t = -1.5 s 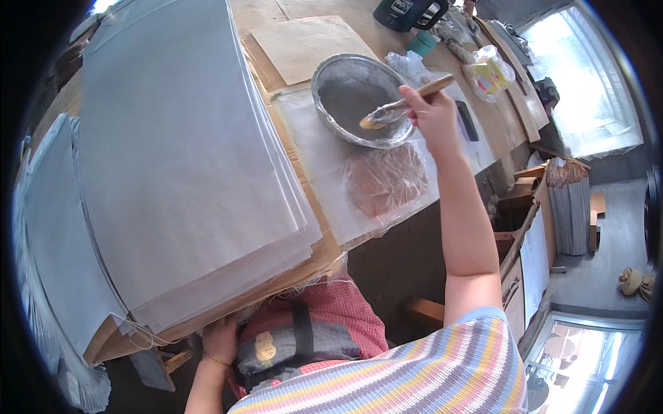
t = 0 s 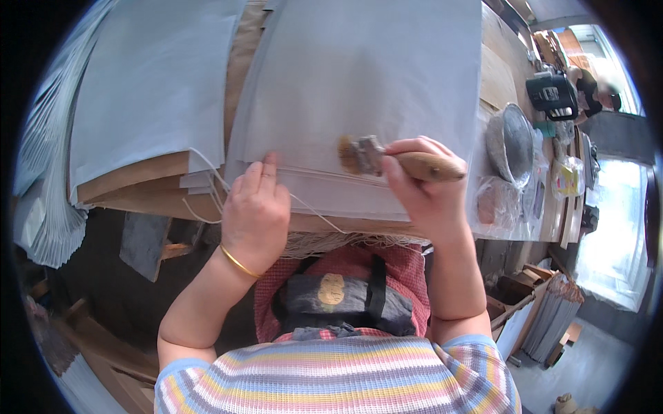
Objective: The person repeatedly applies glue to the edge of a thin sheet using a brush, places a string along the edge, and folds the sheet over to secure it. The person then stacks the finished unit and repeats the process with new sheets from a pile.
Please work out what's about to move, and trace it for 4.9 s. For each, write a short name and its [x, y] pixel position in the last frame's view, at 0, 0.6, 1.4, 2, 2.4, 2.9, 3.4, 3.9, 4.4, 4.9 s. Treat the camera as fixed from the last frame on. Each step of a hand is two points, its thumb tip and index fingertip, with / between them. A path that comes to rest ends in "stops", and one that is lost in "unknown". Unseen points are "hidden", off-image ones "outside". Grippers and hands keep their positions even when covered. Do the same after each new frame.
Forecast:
wooden-handled glue brush: [399, 162] [491, 180] [509, 216] stops
white paper bag: [363, 78] [363, 78] [363, 78] [363, 78] [367, 82] [363, 80] [362, 81] [372, 85] [378, 51] [151, 39]
white string: [316, 214] [307, 216] [348, 308] [356, 151] [369, 159] [366, 159] hidden hidden hidden hidden
left hand: [275, 200]/[271, 193] [265, 196]/[256, 200] [342, 339]/[325, 328] [214, 131]/[212, 133] [249, 158]/[256, 145] [268, 168]/[287, 146] [265, 139]/[256, 138] [308, 186]/[295, 125] [245, 135]/[226, 112] [67, 175]/[72, 178]
right hand: [386, 162]/[390, 160] [485, 173]/[477, 177] [369, 294]/[368, 287] [445, 180]/[446, 178] [438, 193]/[452, 185] [437, 185]/[438, 181] [430, 166]/[433, 166] [381, 187]/[420, 151] [463, 190]/[467, 172] [249, 141]/[248, 112]

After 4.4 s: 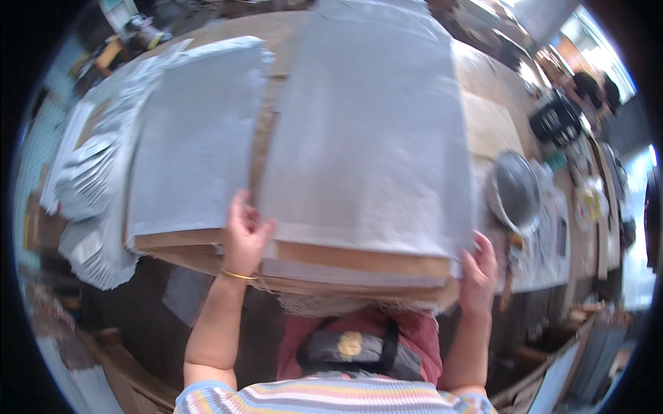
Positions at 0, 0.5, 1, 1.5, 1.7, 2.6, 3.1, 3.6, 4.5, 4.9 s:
wooden-handled glue brush: [512, 267] [512, 267] [512, 267] [512, 267] [513, 269] [365, 234] [445, 230] [513, 268] stops
white paper bag: [368, 140] [201, 135] [197, 142] stops
white string: hidden hidden hidden hidden hidden [331, 284] [324, 282] [320, 285] [368, 233] [375, 234]
left hand: [271, 218]/[257, 199] [127, 222]/[131, 226] [197, 255]/[191, 250] [326, 312]/[327, 309] [320, 316]/[321, 315] [298, 267]/[299, 262] [292, 266]/[292, 262] [292, 270]/[290, 270] [261, 218]/[262, 218] [269, 221]/[271, 209]
right hand: [461, 251]/[465, 233] [275, 223]/[274, 199] [481, 282]/[469, 269] [513, 283]/[508, 266] [514, 281]/[509, 268] [364, 220]/[368, 228] [448, 217]/[451, 227] [514, 282]/[514, 269] [452, 242]/[452, 239] [449, 253]/[456, 243]

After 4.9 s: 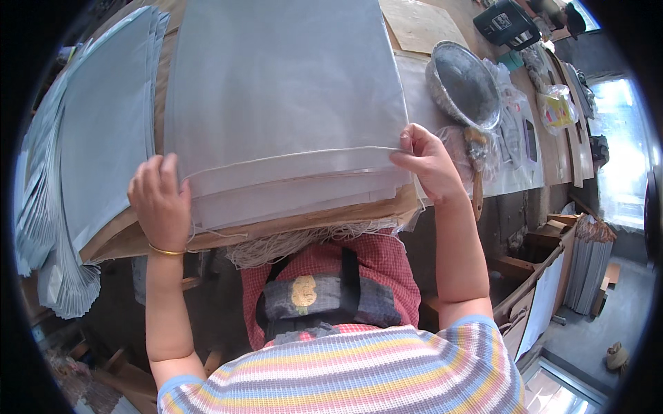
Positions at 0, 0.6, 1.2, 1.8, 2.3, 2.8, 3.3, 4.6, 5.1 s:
wooden-handled glue brush: [478, 169] [478, 169] [478, 169] [478, 169] [478, 169] [478, 169] [477, 166] [487, 125] [259, 167]
white paper bag: [285, 83] [273, 82] [275, 86] [280, 74] [247, 48] [93, 141] [100, 133] stops
white string: hidden hidden hidden hidden hidden hidden hidden [311, 206] [265, 220]
left hand: [177, 177]/[174, 164] [210, 196]/[214, 168] [210, 170]/[201, 168] [209, 181]/[184, 152] [192, 197]/[182, 212] [74, 248]/[77, 251] [249, 261]/[247, 259] [290, 199]/[294, 192] [229, 227]/[226, 224]
right hand: [390, 159]/[397, 147] [374, 155]/[373, 148] [367, 143]/[373, 130] [373, 153]/[411, 126] [398, 156]/[394, 141] [162, 211]/[157, 193] [498, 189]/[484, 167] [506, 118]/[505, 120] [266, 178]/[261, 166]

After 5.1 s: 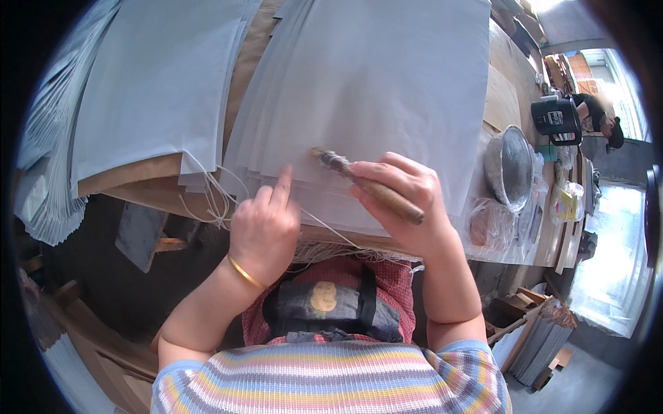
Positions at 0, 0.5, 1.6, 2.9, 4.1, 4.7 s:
wooden-handled glue brush: [365, 182] [436, 191] [503, 245] stops
white paper bag: [378, 93] [378, 93] [378, 93] [378, 93] [386, 106] [383, 98]
white string: [326, 227] [327, 227] [378, 300] [382, 176] [380, 180] [368, 175]
left hand: [283, 219]/[281, 214] [281, 209]/[279, 208] [347, 341]/[347, 333] [271, 167]/[293, 150] [267, 174]/[290, 154] [278, 177]/[291, 154]
right hand: [362, 194]/[365, 182] [428, 187]/[429, 189] [406, 287]/[412, 268] [439, 208]/[456, 211] [434, 218]/[453, 218] [436, 202]/[438, 200]

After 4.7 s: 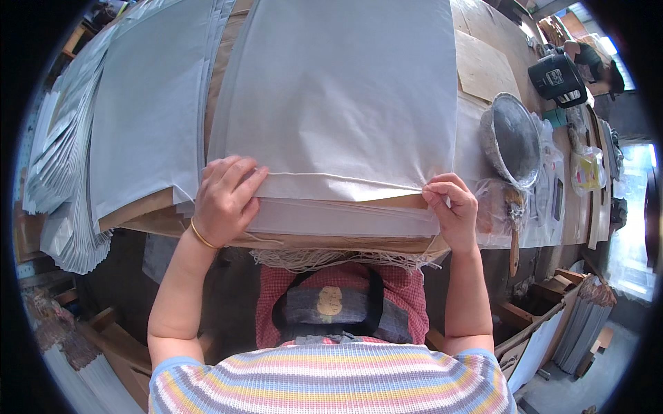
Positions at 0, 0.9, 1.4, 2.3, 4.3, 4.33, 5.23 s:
wooden-handled glue brush: [515, 228] [515, 228] [515, 228] [515, 228] [446, 186] [446, 184] [512, 227]
white paper bag: [342, 98] [348, 95] [343, 71] [155, 108] stops
white string: hidden hidden hidden hidden [299, 237] [295, 236] [304, 345]
left hand: [258, 194]/[262, 172] [275, 192]/[248, 142] [249, 173]/[227, 171] [208, 198]/[189, 166] [279, 223]/[275, 224] [278, 223]/[274, 224] [229, 385]/[230, 363]
right hand: [425, 193]/[427, 190] [397, 193]/[441, 164] [463, 212]/[462, 182] [419, 232]/[413, 219] [437, 171]/[442, 183] [438, 170]/[444, 182] [366, 321]/[361, 312]

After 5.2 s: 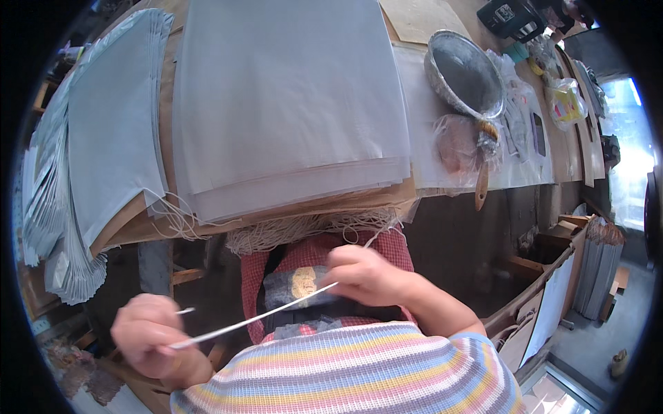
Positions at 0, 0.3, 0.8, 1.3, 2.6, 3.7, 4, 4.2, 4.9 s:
white paper bag: [290, 88] [290, 88] [290, 88] [289, 87] [280, 78] [97, 144] [99, 148] [97, 147] [112, 140]
white string: [259, 317] [280, 247] [276, 151] [298, 152] [396, 152] [242, 205] [191, 210] [204, 218] hidden
left hand: [174, 355]/[183, 338] [97, 254]/[107, 252] [161, 183]/[160, 184] [212, 187]/[216, 167] [265, 202]/[231, 146] [71, 243]/[74, 244] [135, 206]/[114, 202] [158, 192]/[134, 181] [279, 242]/[281, 236]
right hand: [336, 289]/[328, 279] [461, 231]/[453, 222] [394, 143]/[398, 135] [388, 154]/[404, 145] [310, 178]/[333, 122] [166, 184]/[165, 154] [247, 243]/[230, 218] [366, 215]/[357, 203] [496, 171]/[497, 155]

